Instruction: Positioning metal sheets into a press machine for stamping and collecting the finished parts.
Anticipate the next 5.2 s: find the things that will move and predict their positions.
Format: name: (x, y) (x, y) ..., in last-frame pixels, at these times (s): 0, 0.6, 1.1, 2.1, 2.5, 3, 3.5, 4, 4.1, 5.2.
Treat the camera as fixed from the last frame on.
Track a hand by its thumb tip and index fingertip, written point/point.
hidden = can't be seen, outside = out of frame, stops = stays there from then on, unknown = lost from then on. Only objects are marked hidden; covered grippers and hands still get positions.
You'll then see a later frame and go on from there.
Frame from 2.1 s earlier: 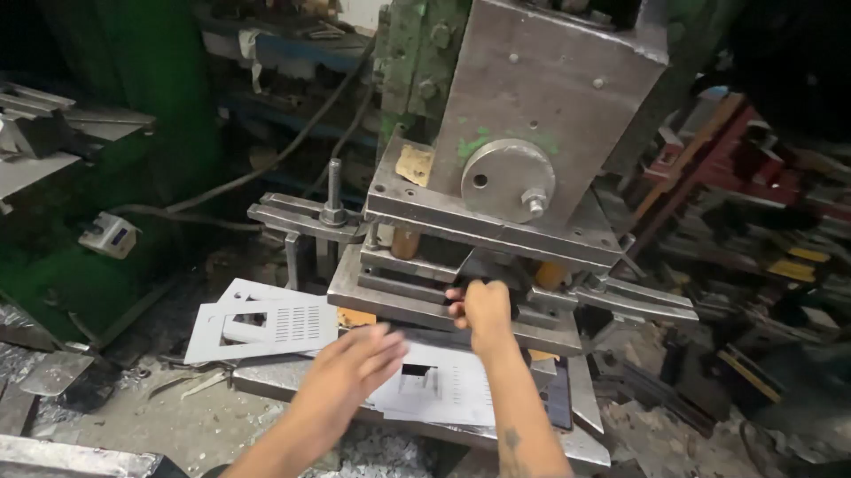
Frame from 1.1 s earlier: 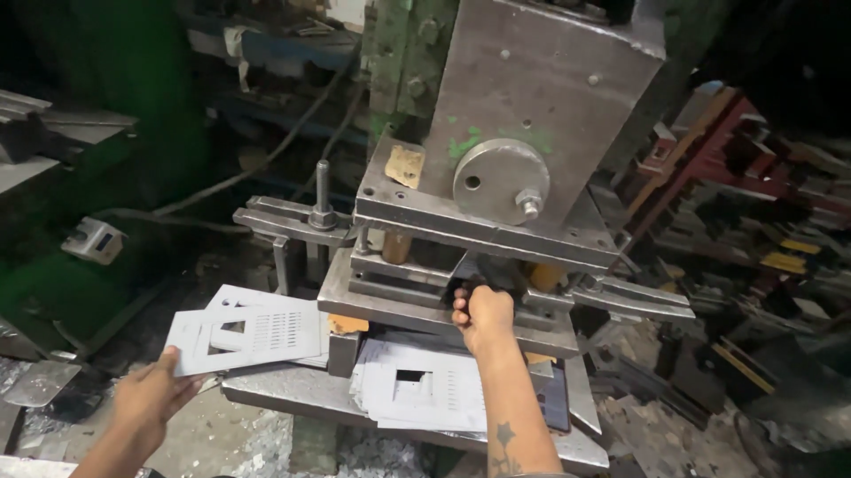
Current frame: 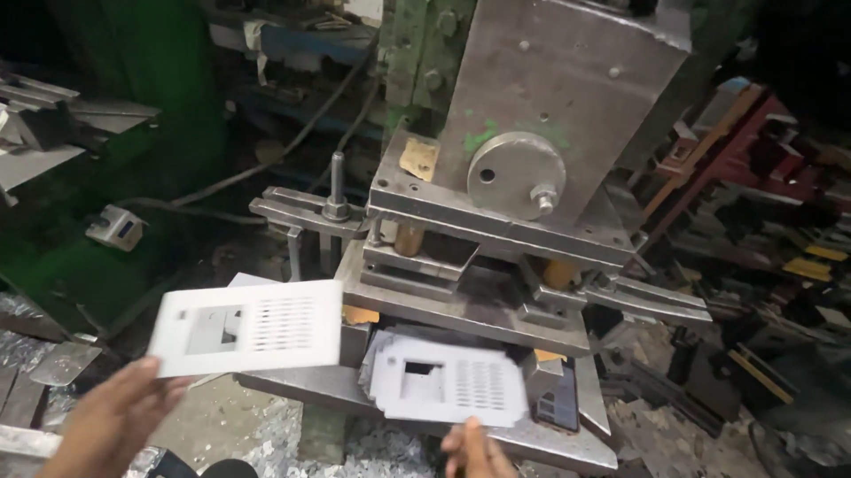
slotted metal sheet: (247, 328) (496, 266) (498, 272) (502, 272) (492, 273) (451, 390) (440, 378) stops
slotted metal sheet: (269, 327) (269, 327) (269, 327) (183, 360) (173, 359) (322, 343) (498, 259) (496, 269) (495, 269) (491, 277)
slotted metal sheet: hidden hidden hidden (272, 314) (272, 314) (272, 314) (272, 314) (272, 314) (272, 314) (198, 343)
left hand: (153, 358)/(167, 366) (355, 310)/(377, 322) (182, 396)/(199, 400) (86, 399)/(99, 406) (72, 400)/(83, 399) (220, 355)/(244, 355) (348, 331)/(364, 332) (160, 381)/(175, 386) (173, 343)/(178, 346) (112, 372)/(128, 375)
right hand: (475, 427)/(463, 436) (481, 275)/(468, 282) (484, 293)/(477, 284) (487, 322)/(477, 321) (487, 284)/(481, 291) (464, 435)/(453, 456) (483, 278)/(471, 281) (479, 286)/(472, 278) (480, 286)/(471, 278) (483, 279)/(477, 273)

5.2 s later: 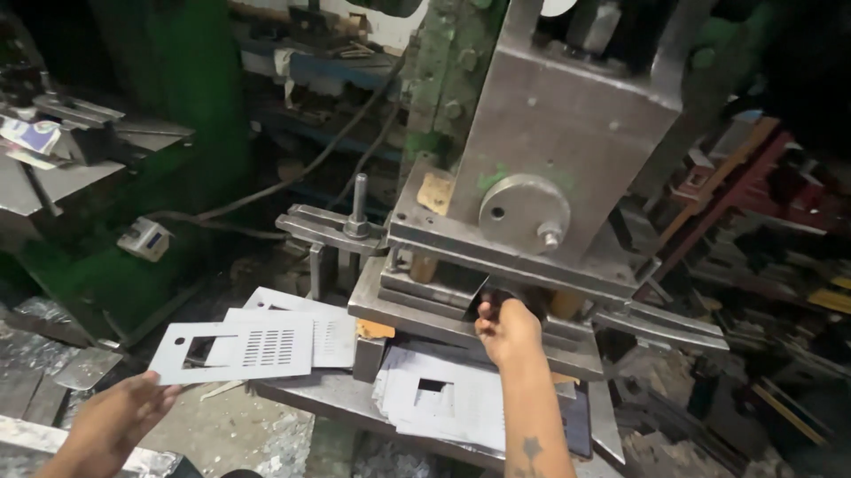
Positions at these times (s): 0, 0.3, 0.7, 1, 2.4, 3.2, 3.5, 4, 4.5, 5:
slotted metal sheet: (508, 300) (478, 383) (456, 398) (456, 398) (456, 398) hidden hidden hidden hidden hidden
slotted metal sheet: (234, 351) (224, 357) (467, 338) (514, 285) (510, 293) (457, 403) stops
slotted metal sheet: (306, 332) (306, 332) (306, 332) (306, 332) (280, 346) (487, 343) (514, 295) (516, 297) (515, 293) (513, 307)
slotted metal sheet: hidden hidden hidden hidden (310, 325) (310, 325) (310, 325) (315, 330) (314, 331) (276, 355)
left hand: (143, 376)/(157, 380) (121, 385)/(131, 388) (386, 336)/(400, 337) (398, 338)/(410, 340) (202, 375)/(215, 377) (405, 327)/(419, 329) (376, 320)/(390, 322) (275, 355)/(284, 337) (274, 353)/(284, 335) (256, 404)/(258, 377)
right hand: (500, 302)/(494, 295) (504, 420)/(495, 416) (479, 384)/(464, 378) (499, 299)/(485, 303) (508, 303)/(503, 300) (488, 375)/(475, 365) (497, 311)/(483, 316) (500, 311)/(490, 309) stops

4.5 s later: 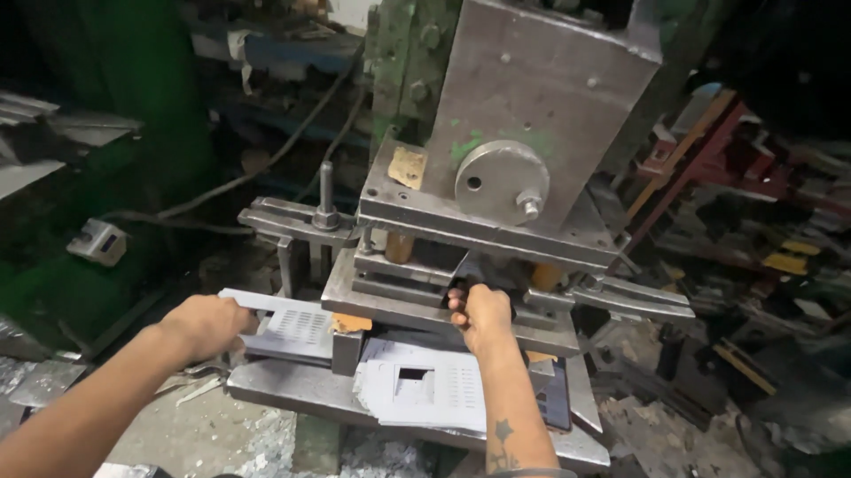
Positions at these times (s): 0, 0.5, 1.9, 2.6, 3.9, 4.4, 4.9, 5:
slotted metal sheet: (485, 272) (484, 286) (429, 395) (429, 395) (429, 395) hidden hidden hidden
slotted metal sheet: (277, 325) (233, 354) (461, 340) (484, 275) (479, 288) (449, 374) (433, 391) (433, 391)
slotted metal sheet: hidden (270, 323) (270, 323) (270, 323) (273, 329) (273, 323) (229, 385) (269, 392)
left hand: (238, 351)/(249, 332) (219, 406)/(220, 378) (317, 311)/(312, 282) (255, 381)/(269, 334) (239, 339)/(254, 320) (231, 347)/(243, 333) (187, 426)/(191, 408) (233, 453)/(250, 418)
right hand: (474, 291)/(462, 287) (476, 292)/(466, 287) (492, 364)/(484, 359) (469, 291)/(457, 290) (469, 294)/(457, 286) (478, 412)/(462, 421) (409, 438)/(400, 433) (373, 431)/(369, 420)

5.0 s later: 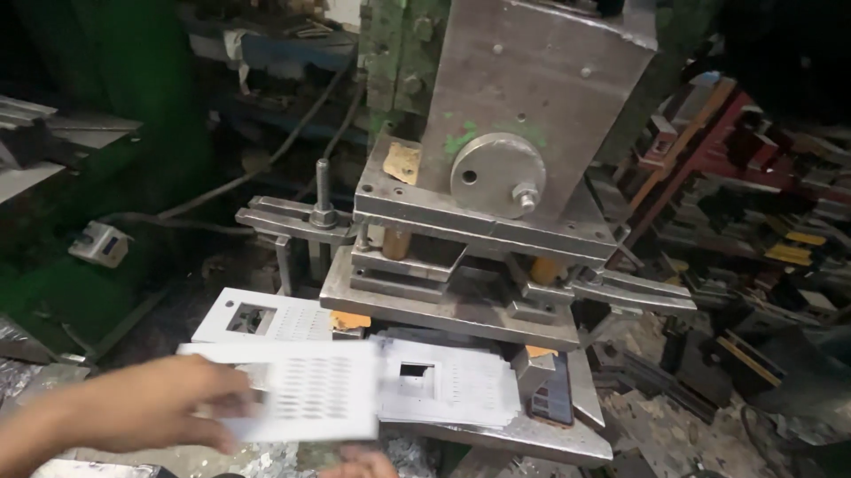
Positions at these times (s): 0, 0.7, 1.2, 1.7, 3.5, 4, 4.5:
slotted metal sheet: (266, 390) (490, 275) (485, 278) (479, 274) (432, 376) stops
slotted metal sheet: (269, 321) (269, 321) (269, 321) (269, 321) (259, 328) (233, 349) (360, 392)
left hand: (231, 453)/(248, 418) (271, 386)/(268, 328) (268, 388)/(267, 332) (264, 382)/(265, 331) (239, 359)/(240, 335) (211, 381)/(220, 355) (305, 429)/(319, 392)
right hand: (374, 427)/(370, 417) (468, 325)/(456, 323) (482, 294)/(472, 291) (466, 293)/(459, 286) unknown

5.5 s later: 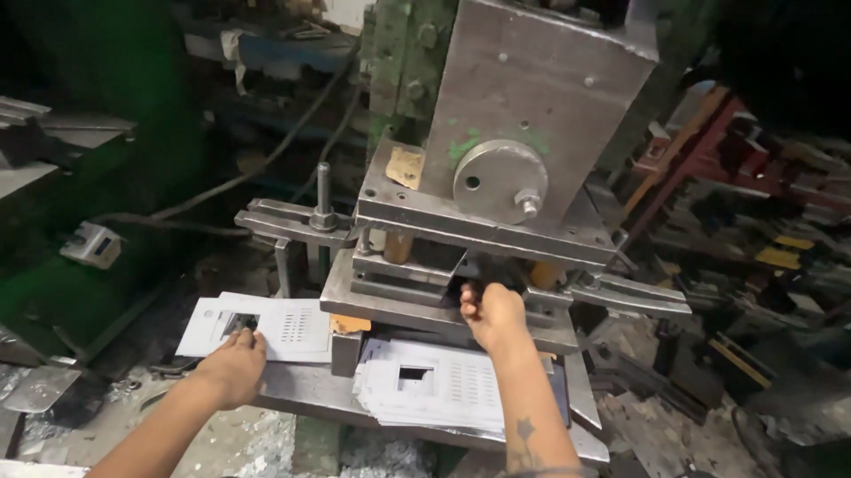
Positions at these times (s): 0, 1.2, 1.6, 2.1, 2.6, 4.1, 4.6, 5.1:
slotted metal sheet: (487, 274) (483, 279) (456, 288) (445, 383) hidden hidden hidden hidden
stack of notched metal sheets: (433, 388) (433, 388) (433, 388) (433, 388) (462, 374) (463, 384) (444, 386) (429, 389)
left hand: (258, 382)/(256, 333) (259, 383)/(255, 332) (255, 383)/(249, 334) (380, 400)/(388, 372) (465, 341)/(457, 330) (434, 408)/(388, 404) (432, 368)/(399, 369) (437, 358)/(398, 374)
right hand: (482, 295)/(471, 283) (473, 292)/(459, 288) (484, 299)/(473, 306) (444, 448)/(430, 466) unknown

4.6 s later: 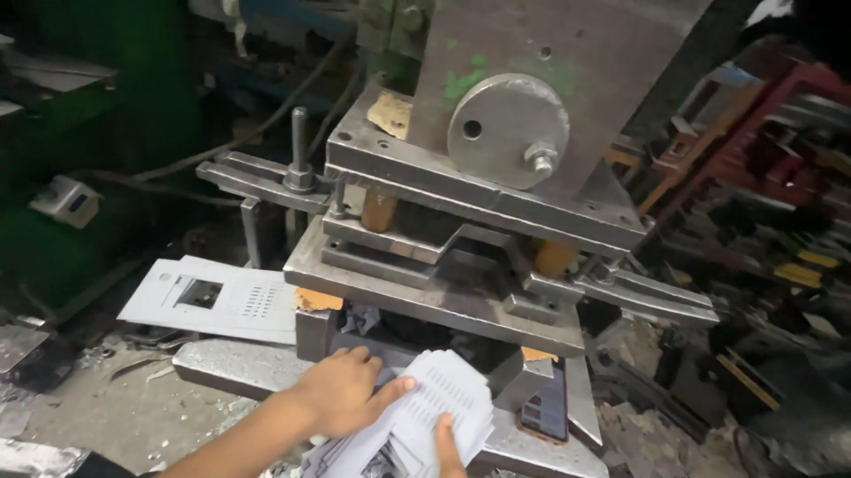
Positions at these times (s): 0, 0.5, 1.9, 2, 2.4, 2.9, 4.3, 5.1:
stack of notched metal sheets: (406, 425) (397, 415) (437, 383) (461, 357) (438, 351) (435, 351) (439, 337) (446, 337)
left hand: (408, 378)/(371, 374) (415, 367)/(369, 381) (414, 439)/(392, 373) (433, 412)/(409, 324) (413, 410)/(388, 320) (412, 396)/(371, 314) (408, 369)/(374, 310) (430, 371)/(411, 326)

